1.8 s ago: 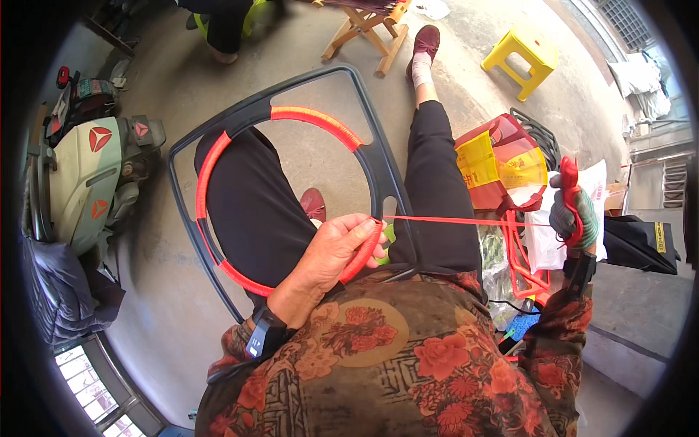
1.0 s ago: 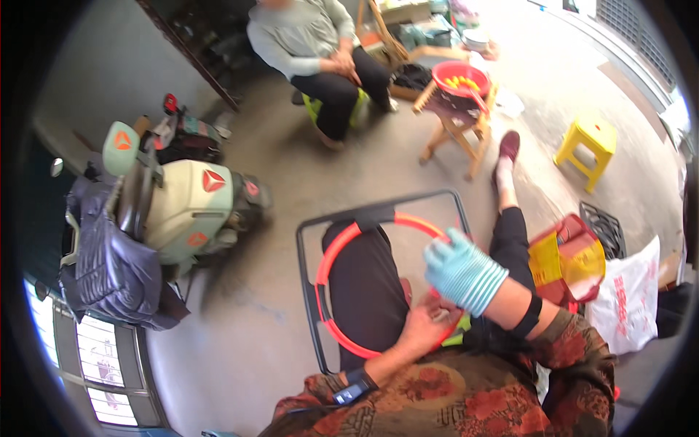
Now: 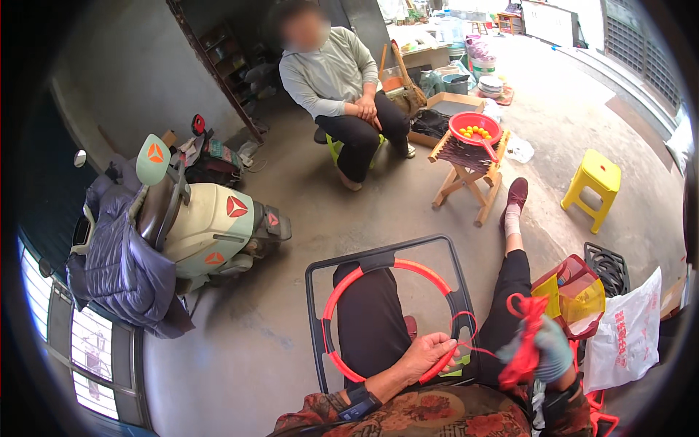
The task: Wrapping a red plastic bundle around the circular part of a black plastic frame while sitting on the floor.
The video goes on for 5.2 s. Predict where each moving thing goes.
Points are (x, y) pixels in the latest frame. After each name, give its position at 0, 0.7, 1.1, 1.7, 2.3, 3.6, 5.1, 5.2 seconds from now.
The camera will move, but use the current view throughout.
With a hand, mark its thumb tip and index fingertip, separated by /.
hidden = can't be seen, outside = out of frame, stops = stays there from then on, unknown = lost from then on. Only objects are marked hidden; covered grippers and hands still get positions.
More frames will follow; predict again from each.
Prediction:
bundle of red plastic strip: (526, 341) (568, 265) (437, 343) (465, 355) (476, 349) hidden (567, 285) (528, 268)
right hand: (537, 338)/(525, 328) (564, 268)/(564, 262) (443, 328)/(438, 323) (554, 268)/(545, 252) (470, 359)/(469, 348) (439, 328)/(433, 320) (570, 276)/(571, 267) (531, 274)/(534, 252)

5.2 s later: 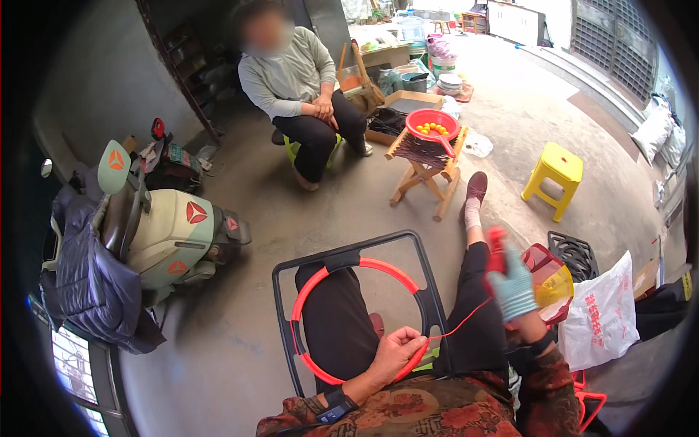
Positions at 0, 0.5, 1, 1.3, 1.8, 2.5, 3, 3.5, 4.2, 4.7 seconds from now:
bundle of red plastic strip: (496, 260) (404, 318) (431, 348) (546, 297) (446, 256) (427, 363) (541, 302) (471, 241) (424, 351) (531, 300)
right hand: (499, 266)/(501, 244) (419, 325)/(404, 312) (441, 360)/(437, 342) (559, 299)/(534, 290) (462, 276)/(460, 258) (444, 363)/(435, 346) (556, 291)/(532, 289) (472, 257)/(476, 240) (442, 346)/(426, 328) (543, 289)/(519, 290)

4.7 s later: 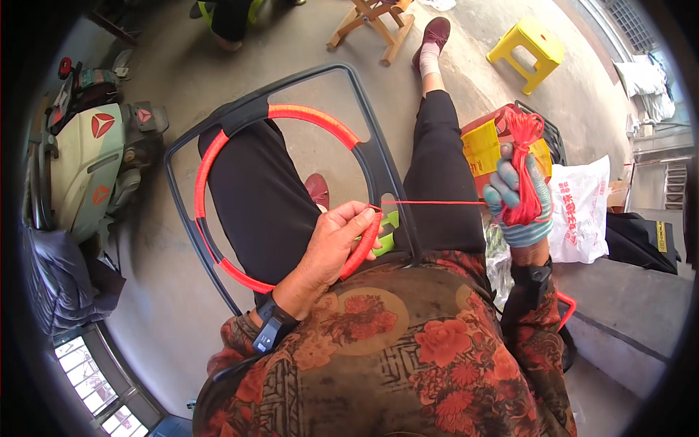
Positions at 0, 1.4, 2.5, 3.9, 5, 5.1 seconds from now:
bundle of red plastic strip: (522, 166) (378, 208) (535, 194) (379, 227) (323, 155) (335, 170)
left hand: (369, 209)/(378, 217) (368, 193)/(368, 201) (362, 193)/(372, 197) (366, 191)/(371, 197) (367, 199)/(366, 198) (371, 197)/(369, 195)
right hand: (537, 156)/(506, 150) (399, 211)/(394, 191) (546, 167)/(530, 157) (396, 220)/(382, 199) (352, 143)/(335, 121) (346, 167)/(324, 157)

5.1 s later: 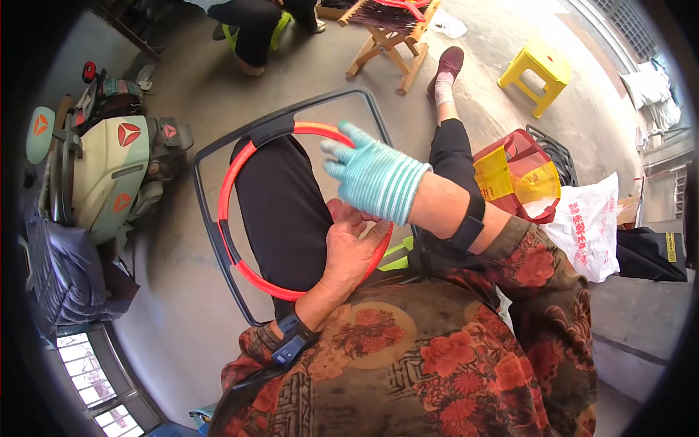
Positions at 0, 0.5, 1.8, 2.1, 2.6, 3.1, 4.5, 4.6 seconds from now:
bundle of red plastic strip: (355, 193) (391, 243) (552, 199) (433, 142) (415, 194) (396, 244) (348, 165) (355, 178)
left hand: (388, 220)/(386, 218) (382, 213)/(389, 217) (394, 230)/(398, 233) (394, 228)/(398, 232) (390, 226)/(387, 217) (389, 222)/(395, 225) (387, 226)/(385, 229) (389, 231)/(383, 227)
right hand: (365, 191)/(345, 181) (415, 240)/(403, 219) (568, 174)/(553, 171) (451, 156)/(444, 129) (367, 207)/(362, 197) (421, 249)/(406, 225) (404, 156)/(392, 134) (364, 202)/(361, 189)

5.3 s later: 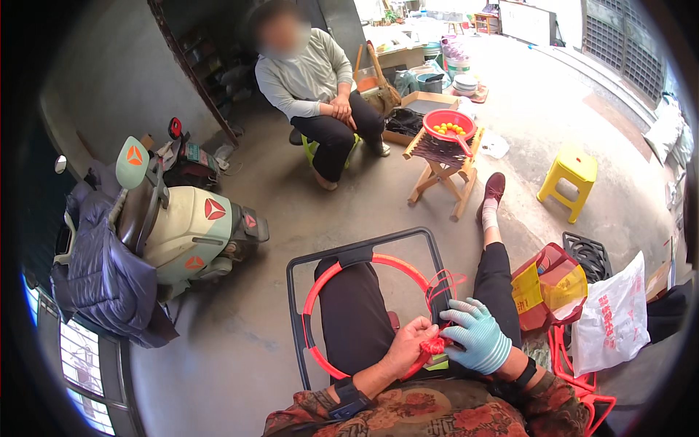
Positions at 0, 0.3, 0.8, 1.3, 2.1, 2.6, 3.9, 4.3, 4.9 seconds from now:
bundle of red plastic strip: (434, 345) (520, 311) (552, 281) (532, 296) (479, 326) (550, 294) (443, 344) (456, 324) (546, 312)
right hand: (448, 347)/(447, 330) (537, 294)/(516, 293) (555, 268)/(551, 263) (417, 312)/(413, 306) (488, 315)/(480, 305) (559, 271)/(548, 271) (451, 329)/(436, 310) (458, 315)/(456, 309) (570, 280)/(556, 278)

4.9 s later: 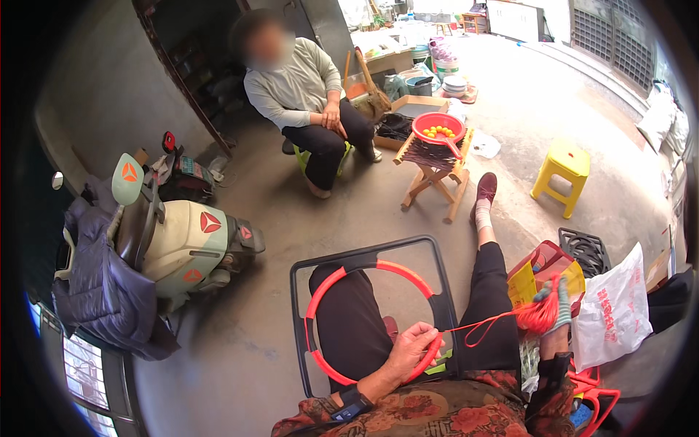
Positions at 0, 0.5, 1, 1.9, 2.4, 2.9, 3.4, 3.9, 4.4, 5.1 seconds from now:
bundle of red plastic strip: (543, 309) (509, 292) (502, 286) (502, 265) (524, 260) (484, 305) (433, 348) (522, 312) (516, 271) (421, 281)
right hand: (566, 276)/(552, 275) (516, 273)/(513, 264) (514, 267)/(506, 262) (505, 264)/(497, 252) (537, 252)/(529, 250) (415, 326)/(407, 320) (444, 343)/(439, 329) (532, 288)/(513, 290) (537, 262)/(533, 254) (420, 276)/(422, 260)

